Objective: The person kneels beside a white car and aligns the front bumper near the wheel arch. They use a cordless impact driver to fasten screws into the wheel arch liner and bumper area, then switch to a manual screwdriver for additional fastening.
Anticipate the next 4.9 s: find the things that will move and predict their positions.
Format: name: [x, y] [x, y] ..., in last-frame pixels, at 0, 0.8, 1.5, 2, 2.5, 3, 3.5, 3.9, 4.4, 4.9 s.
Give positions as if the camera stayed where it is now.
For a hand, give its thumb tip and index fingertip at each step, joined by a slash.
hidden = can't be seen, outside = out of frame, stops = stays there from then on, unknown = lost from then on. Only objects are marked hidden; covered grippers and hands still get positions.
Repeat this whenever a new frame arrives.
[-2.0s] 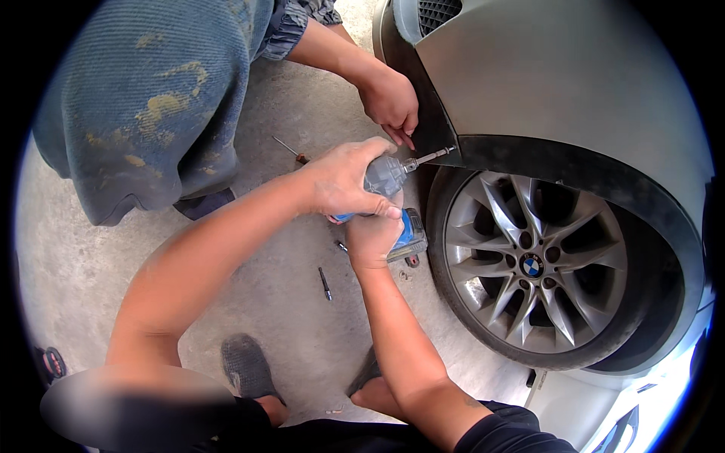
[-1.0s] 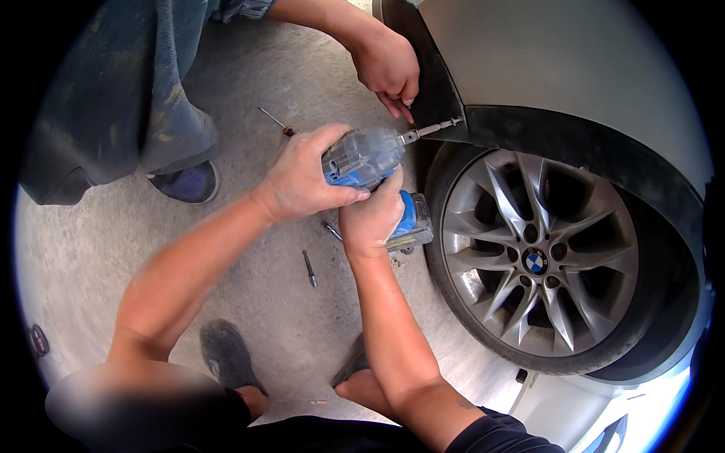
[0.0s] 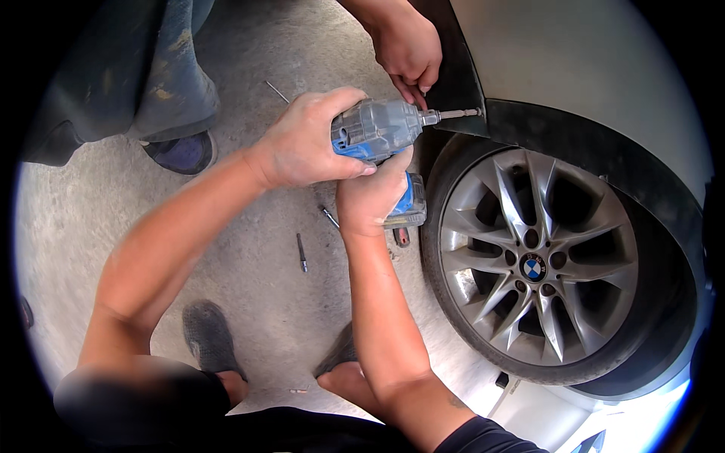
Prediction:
blue and grey cordless impact driver: [377, 138] [375, 133] [386, 147] [316, 246] [293, 262] [340, 297] stops
left hand: [362, 170]/[366, 108] [360, 161]/[360, 109] [361, 175]/[352, 117] [380, 181]/[349, 154] [445, 103]/[446, 88] [422, 88]/[437, 72] [510, 102]/[496, 49] [463, 97]/[432, 79] [468, 102]/[428, 86] [469, 107]/[430, 89]
right hand: [347, 145]/[396, 129] [343, 137]/[388, 124] [341, 153]/[396, 139] [302, 258]/[334, 239] [293, 272]/[318, 245] [528, 140]/[529, 122] [425, 94]/[427, 80] [393, 94]/[372, 94] [411, 91]/[395, 90] [414, 93]/[408, 85]

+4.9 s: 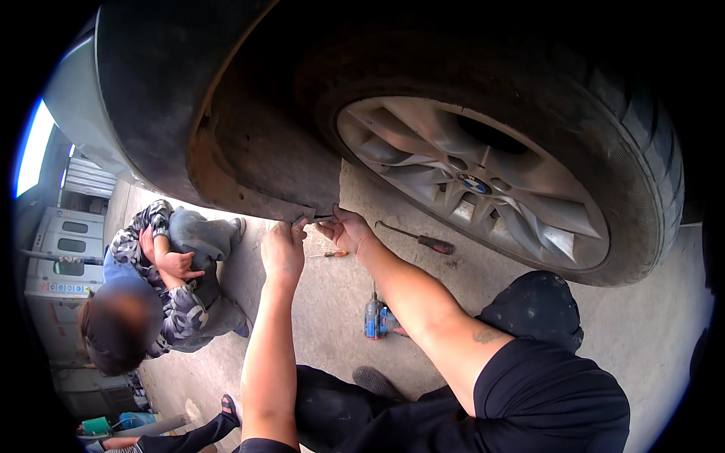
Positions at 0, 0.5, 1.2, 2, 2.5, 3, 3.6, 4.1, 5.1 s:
green-handled screwdriver: [389, 286] [389, 286] [389, 286] [389, 286] [389, 286] [389, 286] [389, 286] [389, 286] [365, 286]
small metal screw: hidden hidden hidden hidden hidden hidden [312, 253] [301, 251] [284, 268]
left hand: [301, 221]/[295, 231] [305, 223]/[297, 232] [283, 226]/[276, 224] [283, 222]/[281, 222] [271, 217]/[275, 218] [307, 228]/[299, 232] [311, 255]/[312, 260] [291, 250]/[302, 250] [279, 269]/[285, 263]
right hand: [334, 204]/[325, 208] [333, 211]/[337, 215] [248, 229]/[249, 193] [304, 228]/[312, 208] [303, 226]/[310, 214] [400, 243]/[409, 236] [317, 253]/[318, 258] [315, 245]/[319, 246] [358, 282]/[354, 282]

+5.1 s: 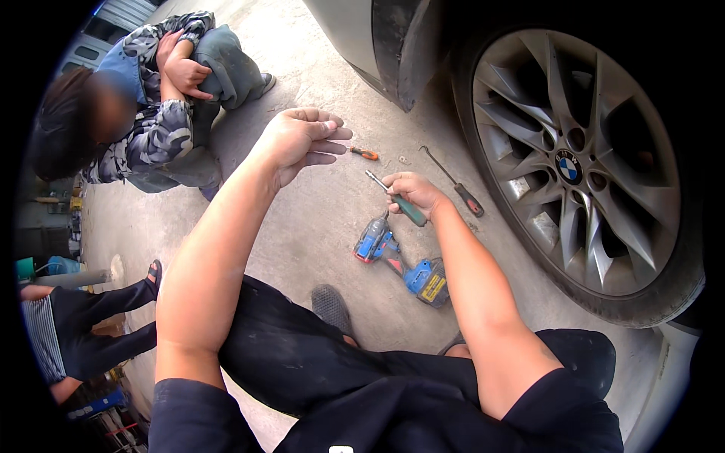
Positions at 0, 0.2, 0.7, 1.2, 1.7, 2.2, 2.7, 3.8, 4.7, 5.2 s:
green-handled screwdriver: [397, 198] [374, 158] [403, 149] [428, 154] [455, 134] [497, 138] [513, 137] [492, 112] [441, 199] [432, 194]
small metal screw: [338, 125] [322, 110] [330, 105] [327, 104] [323, 88] [375, 92] [400, 85] [396, 75] hidden hidden
left hand: [333, 121]/[339, 121] [320, 100]/[330, 100] [328, 91]/[341, 90] [322, 85]/[332, 83] [321, 73]/[330, 71] [373, 82]/[383, 76] [373, 62]/[388, 82] [387, 84]/[375, 67] [383, 76]/[370, 73] [378, 74]/[366, 69]
right hand: [388, 191]/[382, 189] [351, 151]/[345, 150] [354, 140]/[355, 150] [353, 135]/[350, 146] [392, 142]/[394, 156] [438, 154]/[438, 169] [451, 155]/[450, 163] [440, 143]/[445, 134] [427, 210]/[426, 207] [423, 198]/[421, 196]

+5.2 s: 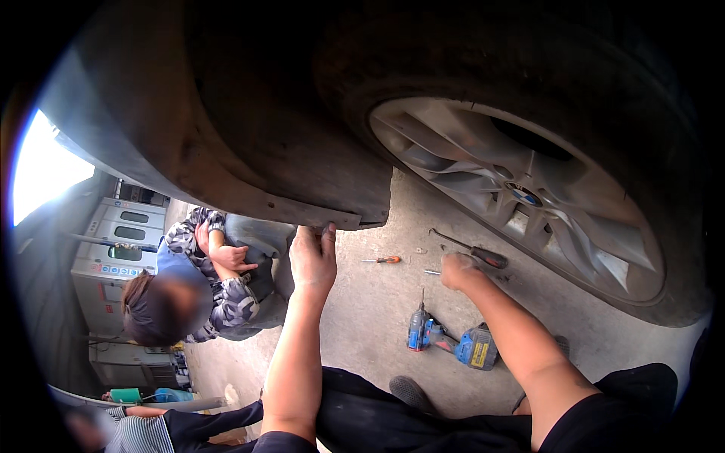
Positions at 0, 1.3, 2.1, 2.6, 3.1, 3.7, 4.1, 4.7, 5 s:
left hand: [330, 226]/[323, 224] [338, 224]/[329, 218] [341, 219]/[332, 219] [345, 220]/[331, 224] [351, 221]/[338, 224] [379, 317]/[375, 314] [390, 337]/[387, 335] [374, 301]/[391, 314] [391, 322]/[388, 334]
right hand: [450, 275]/[450, 272] [206, 147]/[219, 154] [412, 220]/[420, 213] [436, 249]/[442, 247] [439, 244]/[448, 237] [475, 240]/[480, 237] [465, 241]/[472, 237] [377, 305]/[384, 308] [483, 274]/[491, 271]

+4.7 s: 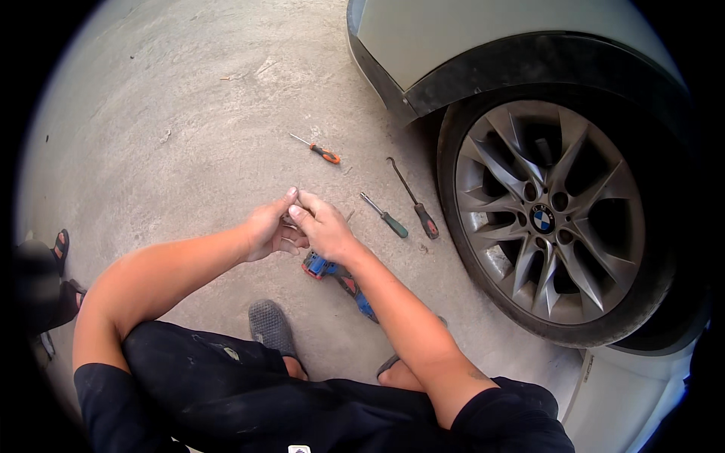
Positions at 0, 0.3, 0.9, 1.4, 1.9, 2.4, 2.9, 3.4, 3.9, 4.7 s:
blue and grey cordless impact driver: [340, 277] [340, 277] [340, 277] [340, 277] [340, 277] [340, 277] [340, 277] [334, 262] [359, 241] [488, 228]
left hand: [301, 194]/[308, 220] [303, 231]/[293, 244] [308, 249]/[302, 258] [308, 214]/[315, 244] [260, 244]/[264, 245] [254, 239]/[252, 232] [310, 224]/[313, 242] [293, 238]/[298, 244] [296, 227]/[300, 231] [397, 15]/[400, 36]
right hand: [304, 202]/[303, 209] [406, 231]/[412, 234] [416, 245]/[420, 248] [313, 243]/[328, 251] [417, 239]/[421, 244] [414, 238]/[416, 244] [308, 242]/[315, 241] [335, 274]/[349, 250] [343, 260]/[369, 227] [419, 258]/[419, 215]

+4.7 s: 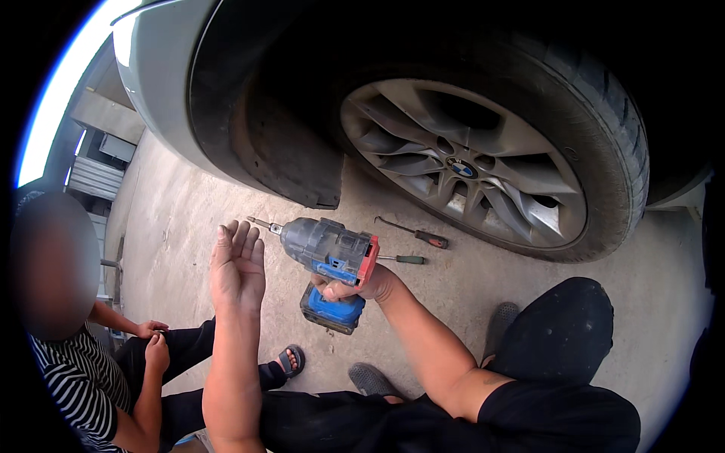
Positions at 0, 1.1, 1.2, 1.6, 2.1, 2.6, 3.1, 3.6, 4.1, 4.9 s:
blue and grey cordless impact driver: [330, 260] [345, 259] [349, 257] [364, 225] [361, 205] [358, 203] [356, 205] [356, 215] [355, 213] [347, 225]
small metal screw: [225, 230] [245, 228] [249, 223] [261, 189] [257, 189] [262, 186] [260, 185] [261, 189] stops
left hand: [220, 231]/[235, 225] [236, 229]/[253, 219] [242, 225]/[258, 216] [263, 195]/[278, 183] [257, 193]/[273, 181] [263, 190]/[278, 185] [267, 176]/[241, 182] [262, 182]/[248, 183] [262, 184]/[245, 184] [265, 186]/[242, 183]
right hand: [324, 298]/[315, 276] [341, 297]/[329, 276] [340, 298]/[327, 273] [351, 263]/[340, 245] [352, 248]/[341, 234] [355, 249]/[343, 235] [353, 247]/[344, 229] [348, 258]/[345, 241] [350, 259]/[340, 241] [341, 267]/[330, 242]

